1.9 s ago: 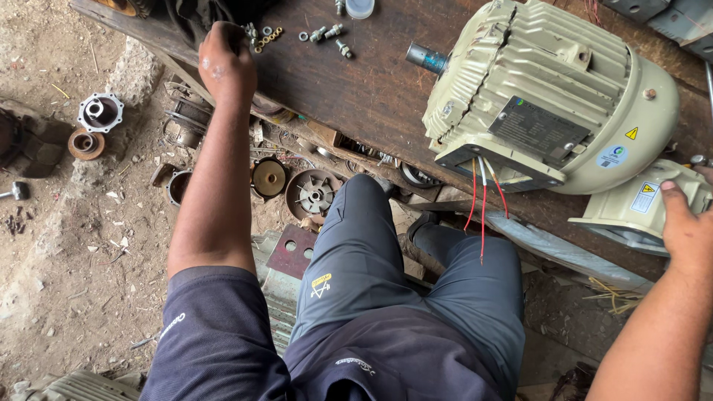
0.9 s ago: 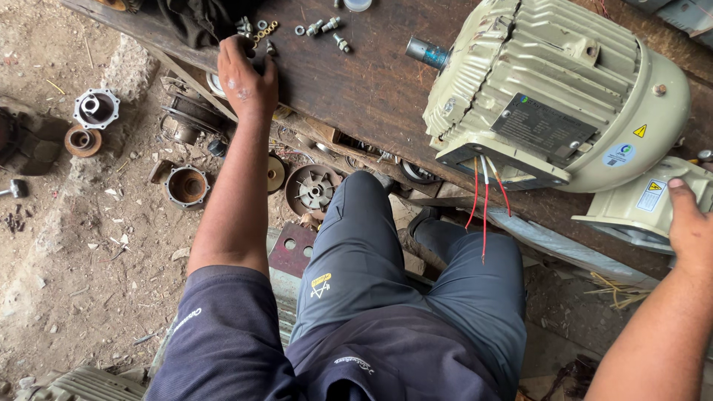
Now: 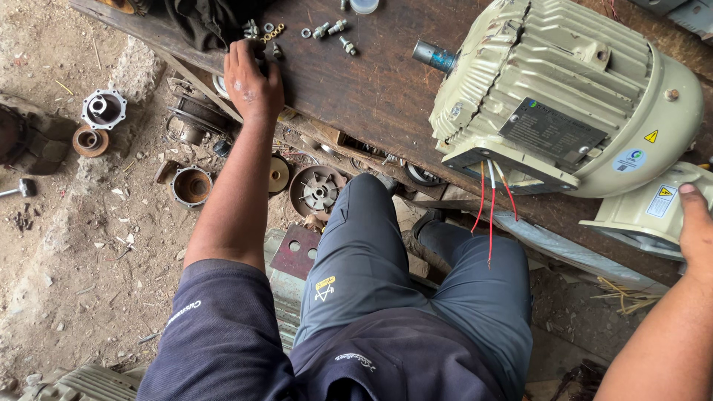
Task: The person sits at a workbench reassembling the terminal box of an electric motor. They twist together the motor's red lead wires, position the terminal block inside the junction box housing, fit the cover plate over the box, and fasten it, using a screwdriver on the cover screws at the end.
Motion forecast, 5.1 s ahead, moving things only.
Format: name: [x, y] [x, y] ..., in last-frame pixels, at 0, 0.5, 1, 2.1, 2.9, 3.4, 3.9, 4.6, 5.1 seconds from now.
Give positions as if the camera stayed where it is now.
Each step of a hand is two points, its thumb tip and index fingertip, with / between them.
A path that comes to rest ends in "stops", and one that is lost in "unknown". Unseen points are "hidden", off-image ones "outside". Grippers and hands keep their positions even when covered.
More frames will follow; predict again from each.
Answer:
pale green electric motor: [563, 98] [563, 98] [563, 98] [567, 72] [524, 12] [527, 24] stops
pale green terminal box housing: [655, 212] [655, 211] [655, 209] [674, 210] [674, 210] [664, 201] [592, 199] [586, 192] [597, 169]
left hand: [266, 61]/[260, 48] [258, 44]/[250, 22] unknown
right hand: [686, 185]/[689, 186] [679, 201]/outside [669, 188]/[711, 173] [548, 122]/[643, 86] [604, 105]/[674, 58] [673, 235]/[707, 226] [591, 235]/[625, 236] [578, 223]/[652, 216] [601, 192]/[648, 191]

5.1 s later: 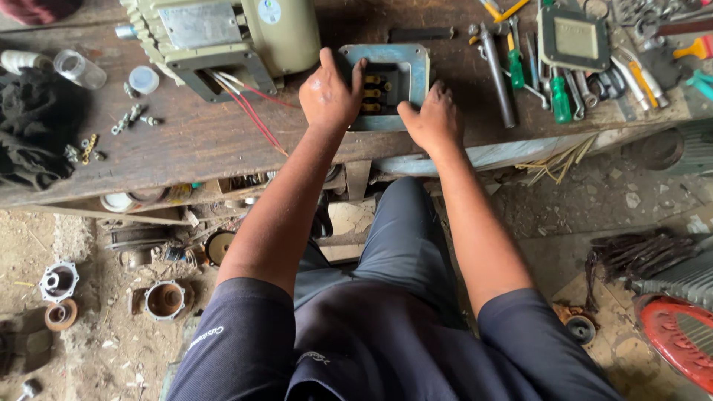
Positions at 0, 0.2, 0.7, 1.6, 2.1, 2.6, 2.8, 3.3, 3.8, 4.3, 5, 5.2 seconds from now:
pale green terminal box housing: [384, 87] [380, 98] [374, 95] [372, 96] [385, 80] [383, 81] [384, 81] [436, 76] [484, 61] [481, 60] [479, 63] [475, 64]
left hand: [365, 55]/[333, 58] [362, 79]/[329, 74] [360, 88]/[331, 48] [355, 90]/[319, 55] [372, 72]/[349, 32] [350, 45]/[342, 55] [345, 50]/[368, 81] [411, 51]/[393, 58] [399, 45]/[413, 65] [396, 56]/[421, 87] [392, 47]/[418, 75] [367, 51]/[393, 70]
right hand: [400, 101]/[438, 78] [399, 112]/[442, 77] [392, 113]/[443, 79] [403, 112]/[438, 82] [448, 135]/[462, 117] [395, 122]/[429, 68] [352, 122]/[375, 78] [452, 59]/[470, 64] [510, 42]/[524, 34] [507, 44]/[520, 35] [502, 47]/[506, 40] [501, 46]/[501, 39]

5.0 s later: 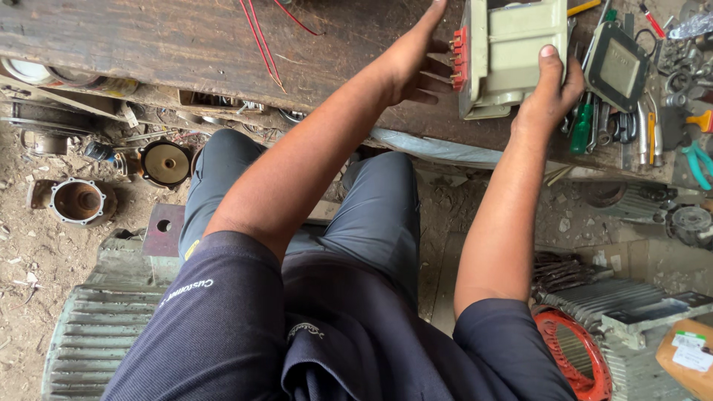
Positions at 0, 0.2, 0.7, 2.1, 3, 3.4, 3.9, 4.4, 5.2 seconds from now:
pale green terminal box housing: [515, 56] [511, 56] [463, 52] [426, 85] [399, 83] [396, 76] [394, 74] [393, 85] [389, 77]
flat black strip: outside outside outside outside outside [409, 13] hidden hidden hidden
left hand: [442, 1]/[449, 45] outside/[426, 29] [457, 55]/[433, 57] [393, 120]/[374, 39] [367, 104]/[345, 27] [366, 84]/[340, 25] [366, 79]/[354, 30] [361, 110]/[337, 31] [360, 86]/[342, 28]
right hand: [551, 50]/[553, 42] [551, 48]/[550, 39] [483, 41]/[499, 55] [435, 107]/[495, 75] [478, 10]/outside [418, 24]/outside [407, 36]/[392, 22] [426, 64]/[424, 55] [424, 86]/[419, 60]

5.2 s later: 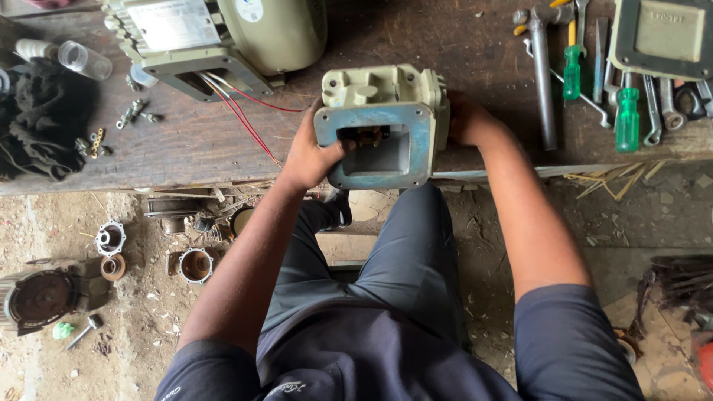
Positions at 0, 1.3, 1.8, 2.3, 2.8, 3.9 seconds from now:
pale green terminal box housing: [381, 126] [401, 122] [439, 135] [500, 126] [488, 122] [436, 94]
flat black strip: hidden [320, 146] [336, 130] hidden hidden hidden
left hand: [351, 145]/[329, 96] [346, 151]/[344, 131] [347, 148]/[354, 137] [356, 142]/[357, 122] [369, 146]/[371, 121] [377, 133]/[371, 91]
right hand: [431, 118]/[419, 96] [446, 112]/[469, 62] [487, 104]/[516, 72] [553, 75]/[557, 39] [561, 76]/[553, 37] [484, 102]/[537, 65]

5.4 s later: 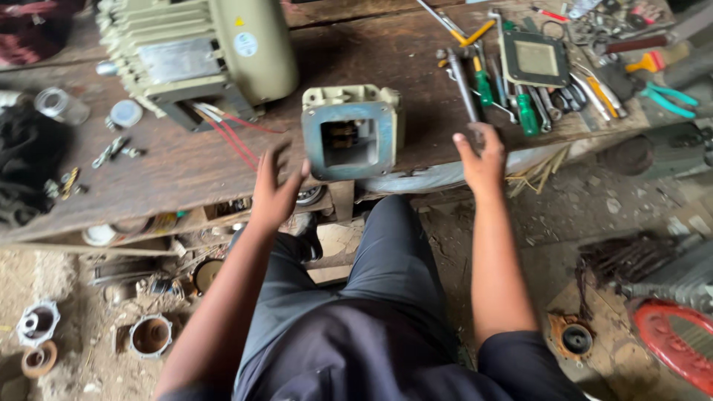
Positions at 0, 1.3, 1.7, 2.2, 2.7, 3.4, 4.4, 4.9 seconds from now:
square cover plate: [535, 58] [533, 57] [537, 41] [574, 12] [413, 196] [302, 270] [311, 274] [330, 255]
left hand: [306, 170]/[287, 144] [308, 271]/[304, 253] [301, 273]/[295, 255] [320, 259]/[316, 241] [367, 242]/[380, 220] [267, 257]/[277, 241] [268, 258]/[280, 249] [225, 261]/[300, 264]
right hand: [454, 136]/[467, 124] [516, 66]/[518, 59] [536, 40]/[541, 35] [613, 11]/outside [477, 162]/[474, 151] [350, 263]/[350, 264] [363, 261]/[353, 220] [360, 246]/[338, 236]

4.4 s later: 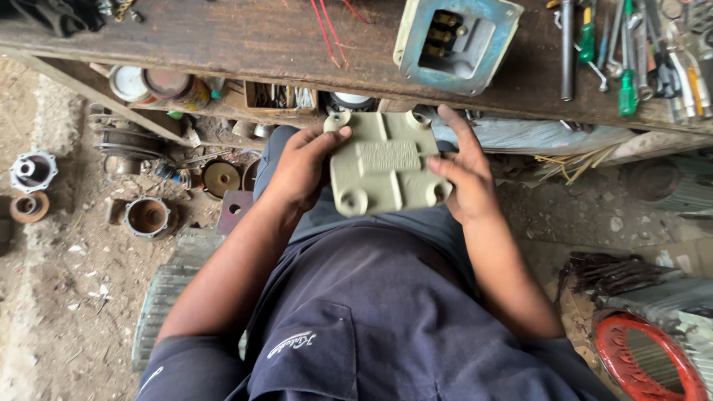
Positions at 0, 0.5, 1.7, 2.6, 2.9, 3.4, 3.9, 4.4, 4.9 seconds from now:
square cover plate: [387, 160] [394, 159] [366, 191] [379, 166] [391, 165] [379, 169] [371, 176] [370, 172] [377, 162]
left hand: [346, 133]/[356, 130] [314, 113]/[378, 148] [352, 164]/[375, 152] [371, 154]/[337, 127] [364, 134]/[360, 121] [360, 149]/[355, 147] [357, 155]/[349, 157] [345, 150]/[358, 156] [347, 150]/[357, 138]
right hand: [436, 168]/[438, 123] [423, 160]/[402, 145] [380, 258]/[360, 247] [423, 218]/[413, 209] [442, 179]/[446, 168] [414, 156]/[415, 141] [392, 158]/[395, 145] [391, 161]/[397, 139] [404, 157]/[412, 129]

